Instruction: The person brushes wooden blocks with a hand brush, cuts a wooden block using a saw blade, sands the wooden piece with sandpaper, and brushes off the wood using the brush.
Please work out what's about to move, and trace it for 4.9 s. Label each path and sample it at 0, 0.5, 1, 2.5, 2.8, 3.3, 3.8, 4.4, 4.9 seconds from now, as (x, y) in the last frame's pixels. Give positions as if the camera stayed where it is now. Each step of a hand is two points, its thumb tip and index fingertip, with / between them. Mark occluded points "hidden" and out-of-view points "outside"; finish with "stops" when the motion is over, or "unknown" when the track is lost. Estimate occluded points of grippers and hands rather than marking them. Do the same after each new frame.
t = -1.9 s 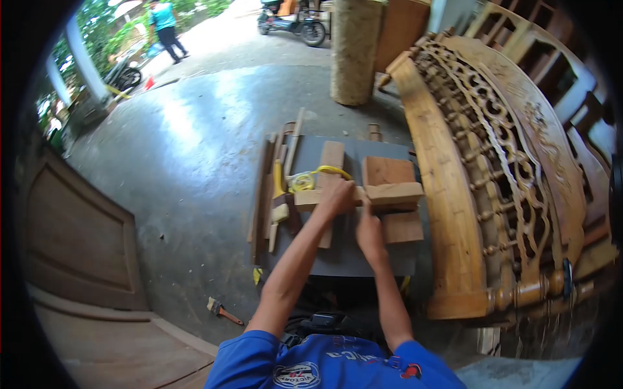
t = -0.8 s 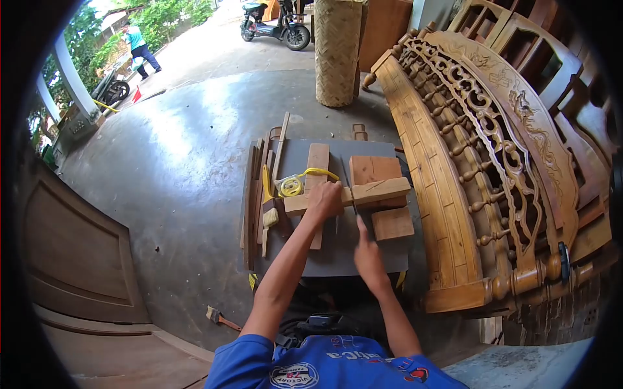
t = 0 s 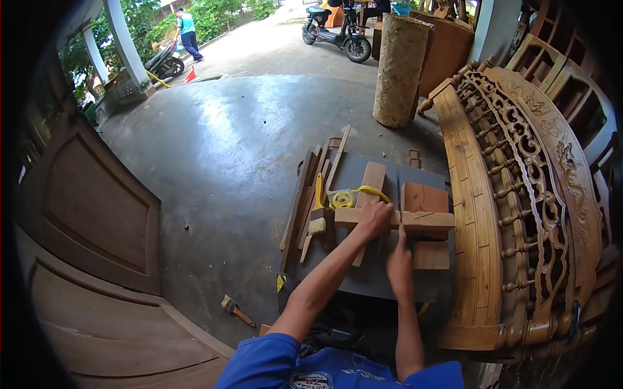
dark metal saw blade: (400, 204) (400, 203) (400, 198) (397, 188) (396, 247) (397, 249) (397, 250) (399, 203) (395, 242)
right hand: (396, 253)/(404, 226) (393, 253)/(403, 225) (395, 236)/(403, 211) (393, 238)/(401, 209) (388, 301)/(400, 277) (397, 295)/(405, 281) (400, 294)/(387, 304) (401, 229)/(394, 247) (400, 275)/(391, 290)

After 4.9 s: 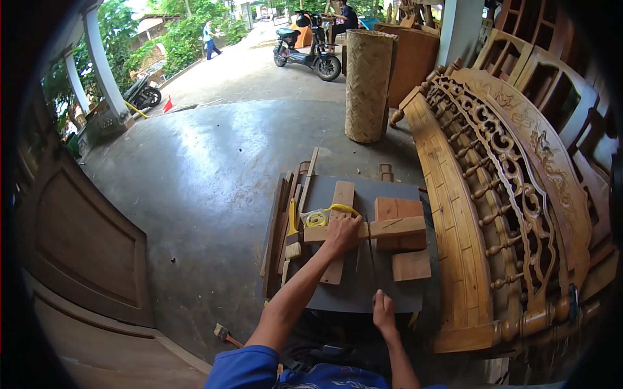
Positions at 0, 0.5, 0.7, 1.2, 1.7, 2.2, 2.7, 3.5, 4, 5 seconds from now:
dark metal saw blade: (372, 258) (371, 267) (371, 243) (371, 268) (371, 259) (370, 254) (371, 245) (375, 271) (377, 269) (367, 219)
right hand: (380, 289)/(374, 304) (379, 305)/(372, 323) (377, 271)/(372, 288) (379, 308)/(373, 326) (376, 291)/(369, 305) (375, 281)/(370, 299) (374, 271)/(365, 285) (386, 309)/(379, 326) (386, 310)/(380, 328) (373, 235)/(365, 250)

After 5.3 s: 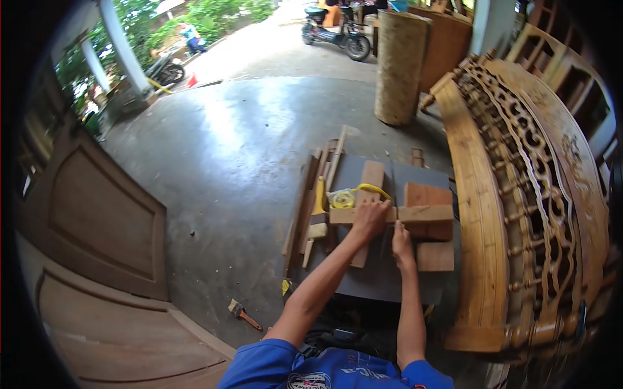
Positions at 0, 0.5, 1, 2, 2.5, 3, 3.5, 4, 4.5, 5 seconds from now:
dark metal saw blade: (394, 193) (392, 188) (396, 217) (399, 238) (398, 237) (397, 218) (396, 208) (399, 209) (396, 202) (394, 192)
right hand: (400, 220)/(389, 227) (400, 209)/(392, 229) (401, 248)/(398, 269) (403, 271)/(398, 291) (401, 271)/(396, 290) (400, 242)/(390, 258) (399, 233)/(393, 254) (402, 233)/(397, 252) (401, 230)/(395, 252) (399, 216)/(393, 236)

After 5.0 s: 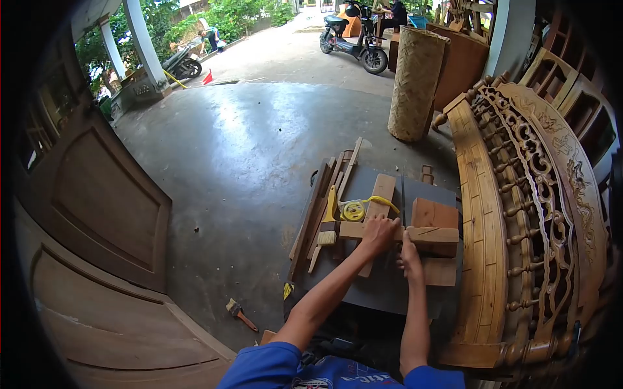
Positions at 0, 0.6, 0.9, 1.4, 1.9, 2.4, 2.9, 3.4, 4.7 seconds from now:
dark metal saw blade: (404, 206) (404, 217) (405, 210) (404, 207) (403, 201) (405, 215) (404, 271) (403, 272) (404, 264)
right hand: (407, 230)/(400, 249) (407, 239)/(400, 258) (408, 230)/(400, 250) (408, 225)/(398, 244) (406, 221)/(396, 237) (408, 238)/(397, 257) (402, 313)/(401, 315) (394, 336)/(405, 316) (396, 321)/(406, 300)

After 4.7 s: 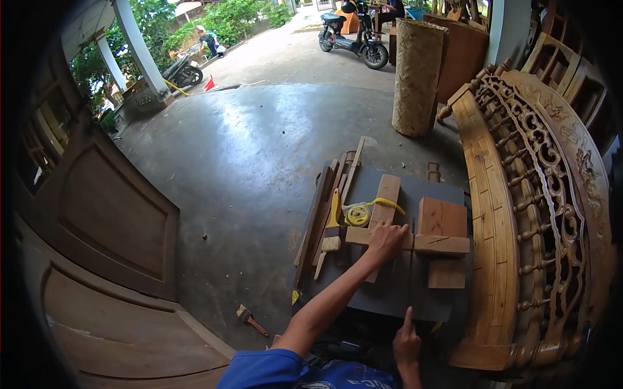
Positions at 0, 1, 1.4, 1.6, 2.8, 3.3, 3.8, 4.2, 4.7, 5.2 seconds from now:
dark metal saw blade: (411, 267) (412, 214) (410, 240) (410, 220) (477, 275) (436, 280) (414, 273) (410, 234) stops
right hand: (404, 326)/(414, 305) (406, 255)/(416, 233) (404, 288)/(413, 267) (404, 264)/(413, 244) (450, 354)/(463, 337) (427, 338)/(429, 329) (407, 335)/(420, 308) (404, 286)/(415, 260) (399, 279)/(411, 253) (401, 287)/(414, 258)

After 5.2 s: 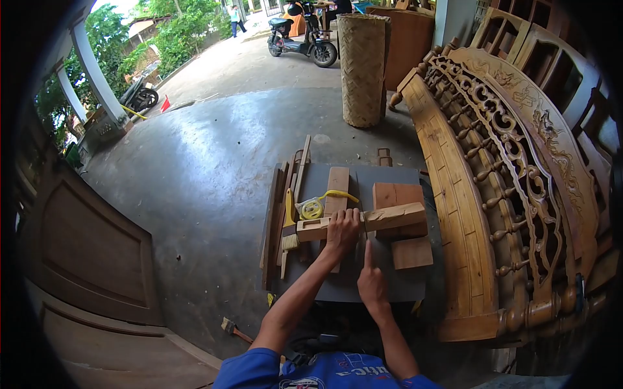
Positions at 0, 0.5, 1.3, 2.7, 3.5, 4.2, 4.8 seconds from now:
dark metal saw blade: (365, 222) (361, 202) (372, 260) (369, 251) (363, 217) (364, 213) (393, 296)
left hand: (354, 223)/(354, 215) (356, 222)/(355, 215) (358, 238)/(356, 224) (354, 232)/(353, 228) (354, 233)/(353, 229) (354, 232)/(352, 227) (356, 237)/(352, 222)
right hand: (366, 272)/(372, 242) (366, 252)/(370, 222) (381, 321)/(386, 295) (376, 309)/(378, 280) (365, 264)/(369, 235) (365, 256)/(370, 227) (422, 358)/(429, 328)

